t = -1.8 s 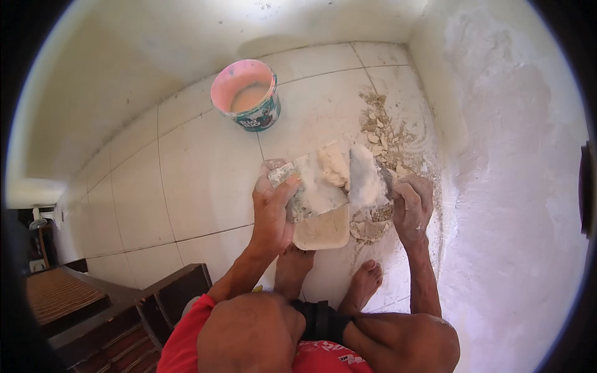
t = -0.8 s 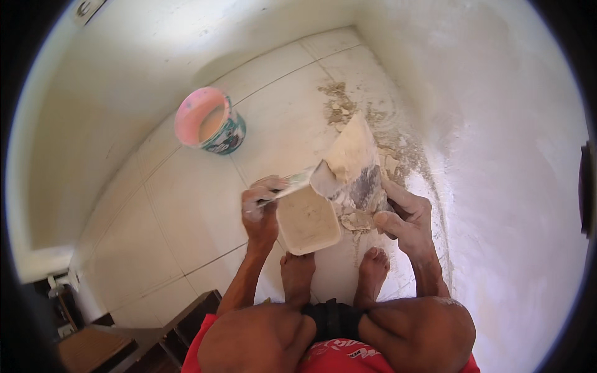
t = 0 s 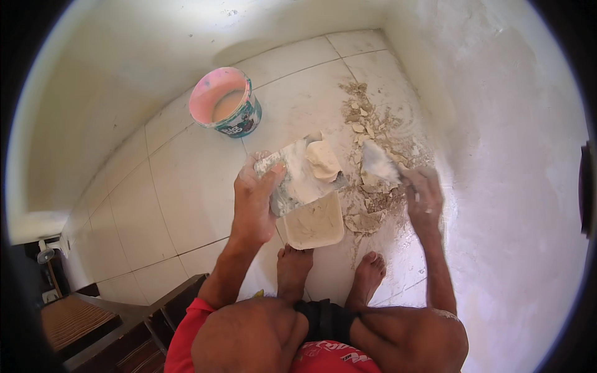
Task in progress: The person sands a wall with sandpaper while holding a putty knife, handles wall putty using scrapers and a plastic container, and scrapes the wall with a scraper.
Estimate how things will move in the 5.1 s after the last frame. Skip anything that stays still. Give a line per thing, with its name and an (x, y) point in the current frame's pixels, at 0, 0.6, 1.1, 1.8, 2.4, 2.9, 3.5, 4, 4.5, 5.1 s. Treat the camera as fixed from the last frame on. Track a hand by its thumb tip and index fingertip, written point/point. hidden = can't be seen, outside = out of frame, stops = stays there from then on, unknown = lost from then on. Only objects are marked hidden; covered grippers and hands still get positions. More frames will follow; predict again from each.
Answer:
wide rectangular metal scraper: (300, 173) (274, 167) (281, 196) (299, 204) (299, 204) (303, 203) (302, 207) (301, 208) stops
putty knife with dark handle: (396, 173) (398, 168) (427, 190) (457, 172) (477, 224) (445, 189) (452, 162) (466, 182) (469, 238) (451, 178)
left hand: (280, 166)/(276, 154) (257, 159)/(252, 145) (270, 196)/(267, 180) (285, 202)/(282, 191) (286, 201)/(283, 190) (290, 201)/(287, 190) (290, 204)/(287, 193) stops
right hand: (408, 182)/(403, 173) (414, 179)/(409, 171) (423, 194)/(415, 187) (456, 166)/(448, 175) (481, 232)/(466, 223) (448, 188)/(438, 192) (453, 161)/(441, 164) (468, 187)/(454, 182) (472, 242)/(458, 233) (455, 181)/(441, 178)

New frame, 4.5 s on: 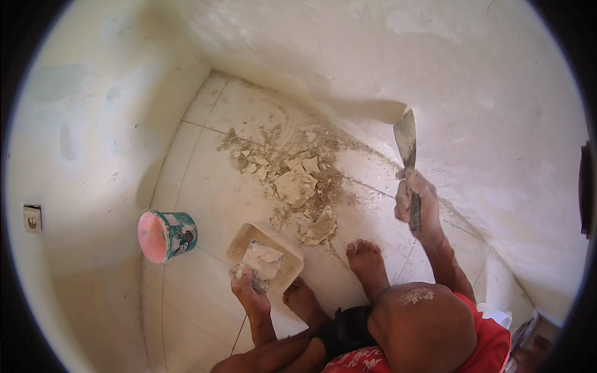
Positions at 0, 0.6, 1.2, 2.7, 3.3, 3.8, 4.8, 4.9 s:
wide rectangular metal scraper: (259, 264) (262, 265) (263, 263) (275, 262) (273, 260) (263, 267) (270, 262) (269, 264)
putty knife with dark handle: (409, 168) (346, 135) (427, 171) (391, 168) (377, 129) (365, 121) (342, 116) (344, 114)
right hand: (413, 171)/(396, 174) (349, 135)/(339, 144) (434, 180)/(417, 184) (393, 188)/(395, 179) (404, 147)/(372, 118) (384, 116)/(368, 120) (369, 124)/(347, 120) (366, 124)/(347, 117)

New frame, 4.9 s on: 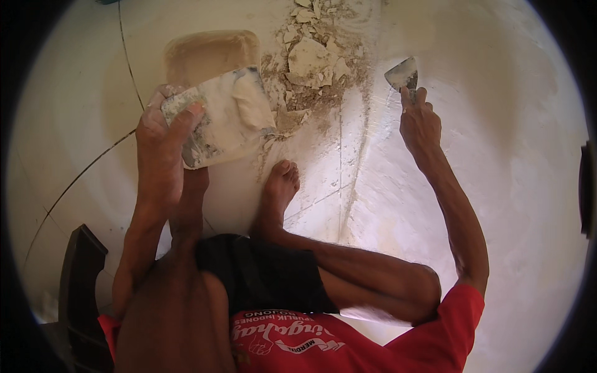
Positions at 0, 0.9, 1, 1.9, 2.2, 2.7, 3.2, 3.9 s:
wide rectangular metal scraper: (220, 116) (226, 117) (232, 117) (238, 116) (219, 120) (297, 83) (328, 116) (283, 36)
putty knife with dark handle: (409, 86) (398, 162) (406, 124) (399, 178) (364, 150) (333, 168) (341, 168) (358, 131)
left hand: (197, 105)/(194, 90) (202, 103)/(199, 89) (205, 104)/(201, 87) (212, 102)/(210, 86) (198, 111)/(195, 93) (284, 86)/(274, 65) (312, 121)/(312, 124) (279, 35)/(256, 4)
right hand: (409, 110)/(407, 89) (399, 186)/(398, 164) (404, 158)/(403, 134) (394, 201)/(408, 170) (354, 176)/(375, 159) (342, 195)/(349, 167) (342, 196)/(349, 163) (357, 135)/(341, 138)

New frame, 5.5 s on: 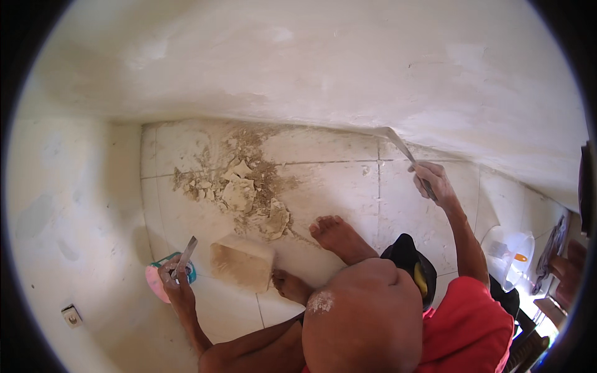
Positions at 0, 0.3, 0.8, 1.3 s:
wide rectangular metal scraper: (186, 256) (208, 235) (226, 230) (217, 231)
putty knife with dark handle: (411, 159) (370, 182) (265, 192) (271, 223)
left hand: (178, 266)/(174, 263) (195, 244)/(195, 236) (210, 230)/(207, 219) (207, 240)/(202, 243)
right hand: (418, 167)/(411, 175) (384, 201)/(382, 187) (294, 194)/(267, 188) (288, 224)/(282, 219)

